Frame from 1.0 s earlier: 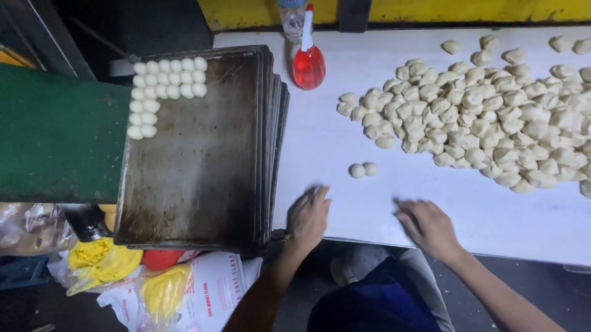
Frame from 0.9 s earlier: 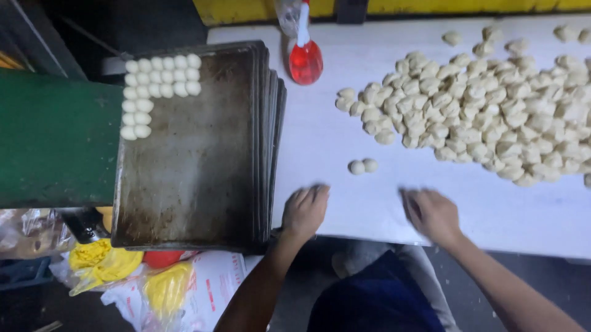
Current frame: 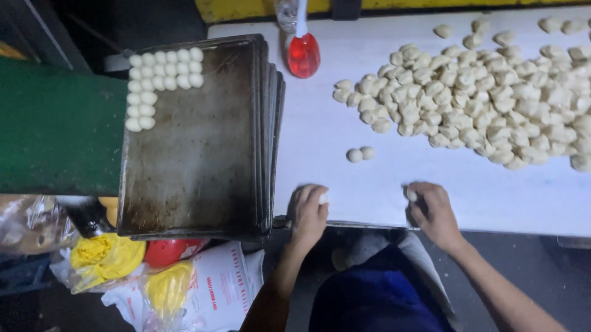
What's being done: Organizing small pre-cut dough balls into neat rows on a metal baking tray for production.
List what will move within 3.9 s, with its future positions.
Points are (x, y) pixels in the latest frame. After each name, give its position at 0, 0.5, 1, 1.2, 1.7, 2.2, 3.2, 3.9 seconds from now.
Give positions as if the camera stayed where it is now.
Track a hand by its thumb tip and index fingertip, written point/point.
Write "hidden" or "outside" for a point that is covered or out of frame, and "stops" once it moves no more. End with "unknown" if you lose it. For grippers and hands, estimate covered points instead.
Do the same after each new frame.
small white dough ball: (323, 197) (362, 168) (363, 165) (358, 165) stops
small white dough ball: (412, 195) (372, 166) stops
small pale dough piece: (380, 124) (380, 124) (380, 124) (380, 124) (348, 129) hidden hidden hidden
left hand: (327, 203)/(326, 188) (365, 175)/(355, 146) (366, 176)/(362, 140) (353, 138)/(353, 128) (355, 129)/(345, 126) (340, 165)/(333, 165) (339, 163)/(336, 159) (328, 181)/(324, 172)
right hand: (410, 203)/(412, 191) (372, 174)/(377, 147) (363, 173)/(365, 143) (382, 132)/(390, 123) (421, 191)/(423, 180) (392, 158)/(399, 158) (386, 158)/(389, 156) (413, 199)/(416, 191)

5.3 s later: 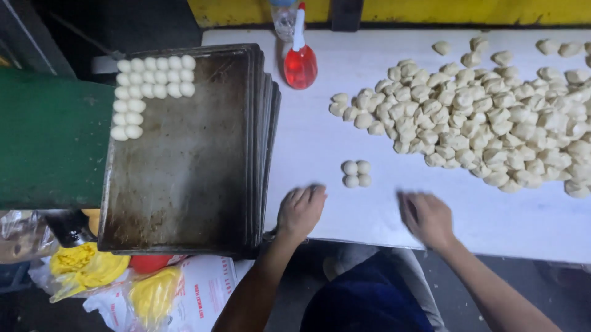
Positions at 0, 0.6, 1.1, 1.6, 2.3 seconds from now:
small pale dough piece: hidden hidden (333, 212) (355, 197) hidden
small pale dough piece: hidden hidden (396, 204) (365, 196) hidden
left hand: (328, 193)/(323, 187) (335, 174)/(330, 171) (338, 219)/(331, 199) (354, 204)/(353, 193) (353, 180)/(346, 158)
right hand: (401, 202)/(405, 197) (388, 176)/(388, 168) (393, 212)/(399, 197) (364, 205)/(371, 188) (354, 184)/(357, 159)

